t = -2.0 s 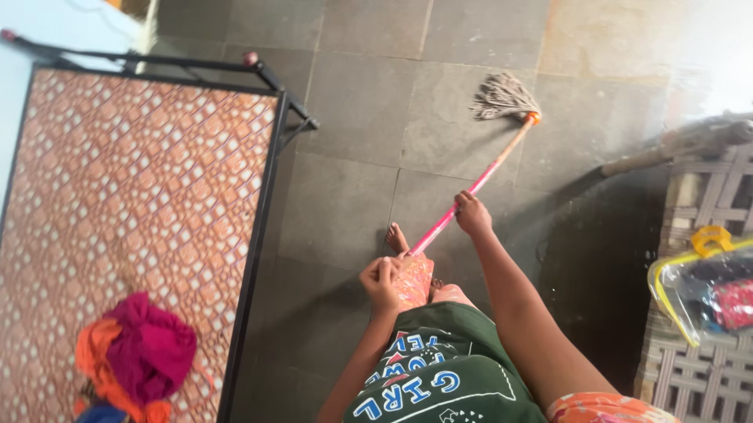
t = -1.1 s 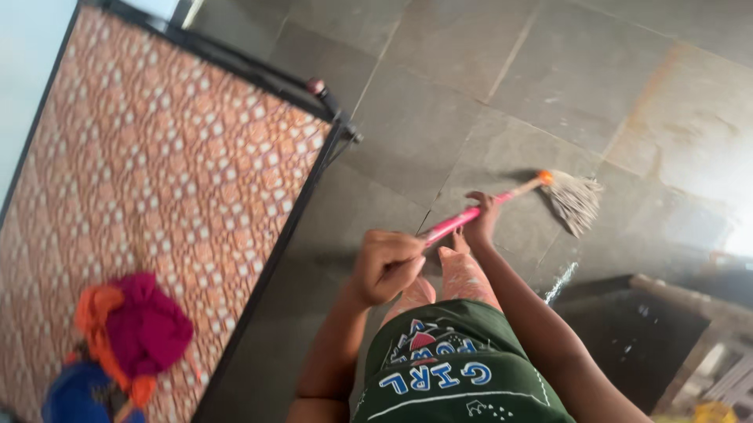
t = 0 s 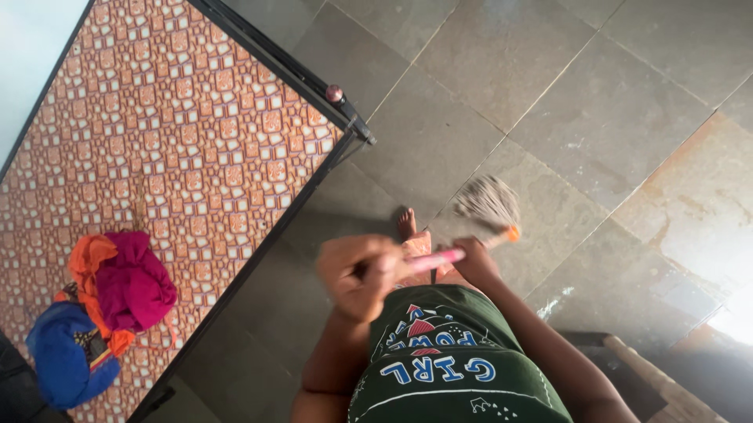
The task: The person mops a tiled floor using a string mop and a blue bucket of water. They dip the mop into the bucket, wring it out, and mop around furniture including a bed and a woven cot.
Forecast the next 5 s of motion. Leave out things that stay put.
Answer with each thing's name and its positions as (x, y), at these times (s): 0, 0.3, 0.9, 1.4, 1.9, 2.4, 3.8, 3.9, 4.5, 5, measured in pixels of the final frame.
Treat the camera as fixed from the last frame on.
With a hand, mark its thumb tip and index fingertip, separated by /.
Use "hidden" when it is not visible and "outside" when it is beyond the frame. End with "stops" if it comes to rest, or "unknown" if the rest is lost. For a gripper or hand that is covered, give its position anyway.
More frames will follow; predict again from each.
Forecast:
string mop with pink handle: (456, 254) (464, 213) (284, 16) outside outside outside outside outside outside outside
left hand: (387, 253)/(387, 268) (374, 147)/(381, 166) outside outside outside outside outside outside outside outside
right hand: (446, 254)/(454, 254) (467, 234)/(475, 234) (312, 70)/(306, 43) outside outside outside outside outside outside outside

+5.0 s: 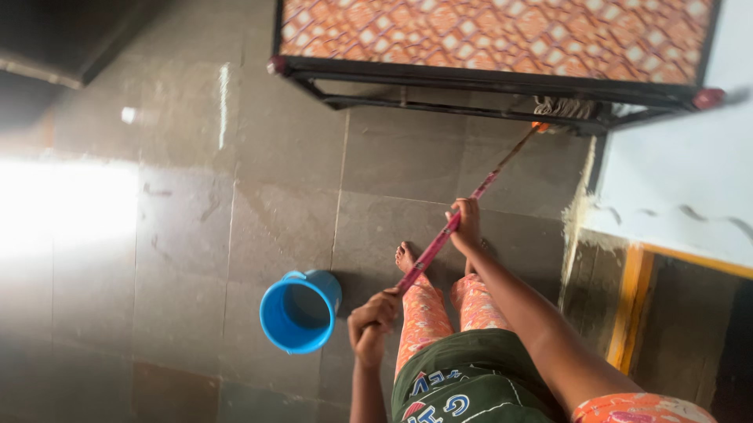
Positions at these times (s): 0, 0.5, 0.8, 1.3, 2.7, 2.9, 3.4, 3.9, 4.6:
string mop with pink handle: (476, 195) (318, 191) (332, 215) (509, 234) (386, 315) (447, 294) (518, 237) (509, 296) (289, 305)
left hand: (382, 335)/(386, 328) (334, 375)/(333, 370) outside/(278, 418) (397, 357)/(399, 347) outside outside (429, 327)/(434, 322) outside/(463, 413) outside
right hand: (446, 212)/(454, 205) (331, 229)/(329, 217) (326, 259)/(338, 245) (475, 253)/(480, 249) (378, 300)/(390, 296) (450, 287)/(451, 284) (509, 229)/(515, 229) (485, 280)/(497, 283) (306, 271)/(311, 267)

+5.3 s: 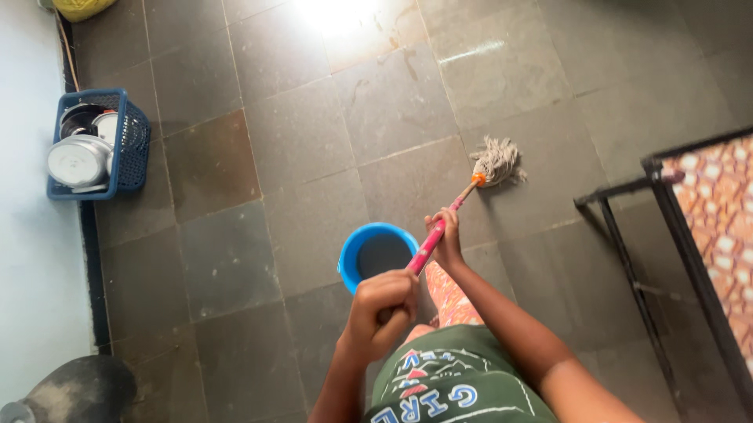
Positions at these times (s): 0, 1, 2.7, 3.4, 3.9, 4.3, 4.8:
string mop with pink handle: (441, 226) (432, 42) (367, 307) (366, 220) (283, 189) (334, 243) (309, 250)
left hand: (403, 315)/(401, 315) (430, 119)/(437, 113) (286, 365)/(295, 359) (316, 283)/(323, 280) (316, 272)/(324, 273) (366, 304)/(370, 304) (338, 260)/(355, 253)
right hand: (426, 216)/(434, 217) (415, 106)/(426, 102) (441, 314)/(452, 322) (343, 226)/(351, 239) (286, 199)/(294, 199) (293, 239)/(300, 238) (275, 255)/(282, 246)

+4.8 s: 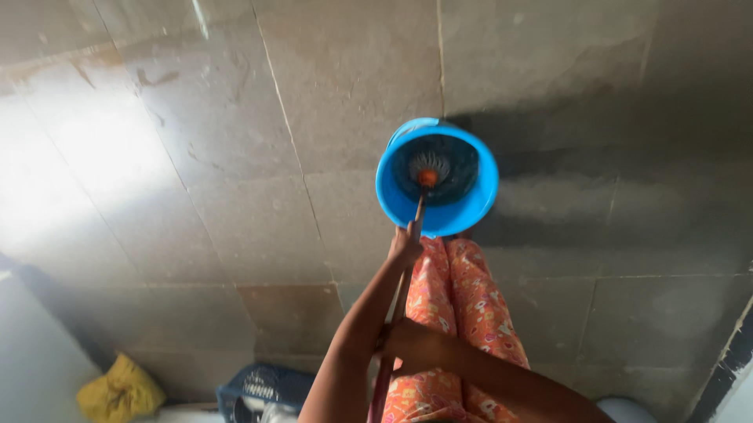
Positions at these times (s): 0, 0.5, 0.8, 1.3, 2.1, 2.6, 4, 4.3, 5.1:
string mop with pink handle: (400, 300) (409, 291) (412, 283) (427, 303) (420, 271) (414, 269) (408, 321) (398, 362) (436, 344)
left hand: (423, 244)/(417, 217) (422, 236)/(424, 219) (426, 236)/(427, 213) (429, 370)/(415, 317) (434, 224)/(429, 214) (427, 222)/(424, 214) outside/(366, 397) (346, 385)/(356, 366) (448, 251)/(445, 236)
right hand: (396, 374)/(386, 359) (443, 299)/(438, 300) (460, 288)/(455, 288) (474, 277)/(467, 279) (484, 268)/(477, 273) (474, 270)/(467, 273) (454, 219)/(427, 210) (451, 330)/(426, 302) (449, 371)/(408, 328)

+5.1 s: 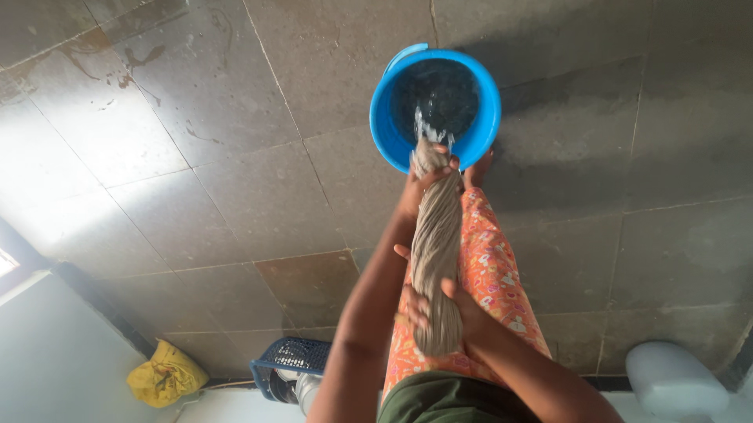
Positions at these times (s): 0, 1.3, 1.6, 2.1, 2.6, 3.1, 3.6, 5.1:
string mop with pink handle: (437, 264) (425, 267) (421, 251) (414, 418) outside (442, 280) (427, 167) (205, 249)
left hand: (444, 169)/(441, 156) (432, 222)/(436, 217) (444, 172)/(444, 164) outside outside (405, 159)/(400, 144) (471, 101)/(470, 99) (210, 246)/(219, 242)
right hand: (447, 282)/(405, 250) (410, 279)/(411, 248) (401, 220)/(432, 183) (408, 329)/(375, 265) outside (425, 218)/(431, 159) (414, 156)/(428, 134) (135, 139)/(123, 116)

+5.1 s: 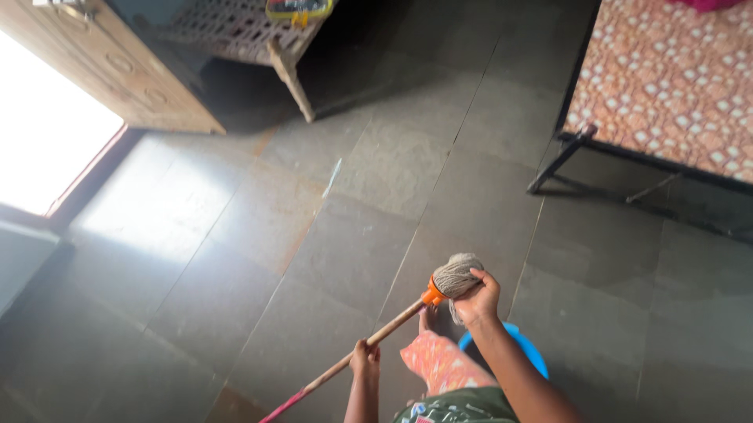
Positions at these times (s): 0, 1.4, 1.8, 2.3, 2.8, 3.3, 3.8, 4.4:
string mop with pink handle: (388, 328) (347, 41) outside outside outside outside outside outside
left hand: (360, 331)/(363, 333) (378, 35)/(376, 49) (421, 2)/(416, 13) outside outside outside outside outside
right hand: (473, 270)/(463, 260) (513, 106)/(514, 114) (525, 35)/(525, 39) outside outside outside outside outside

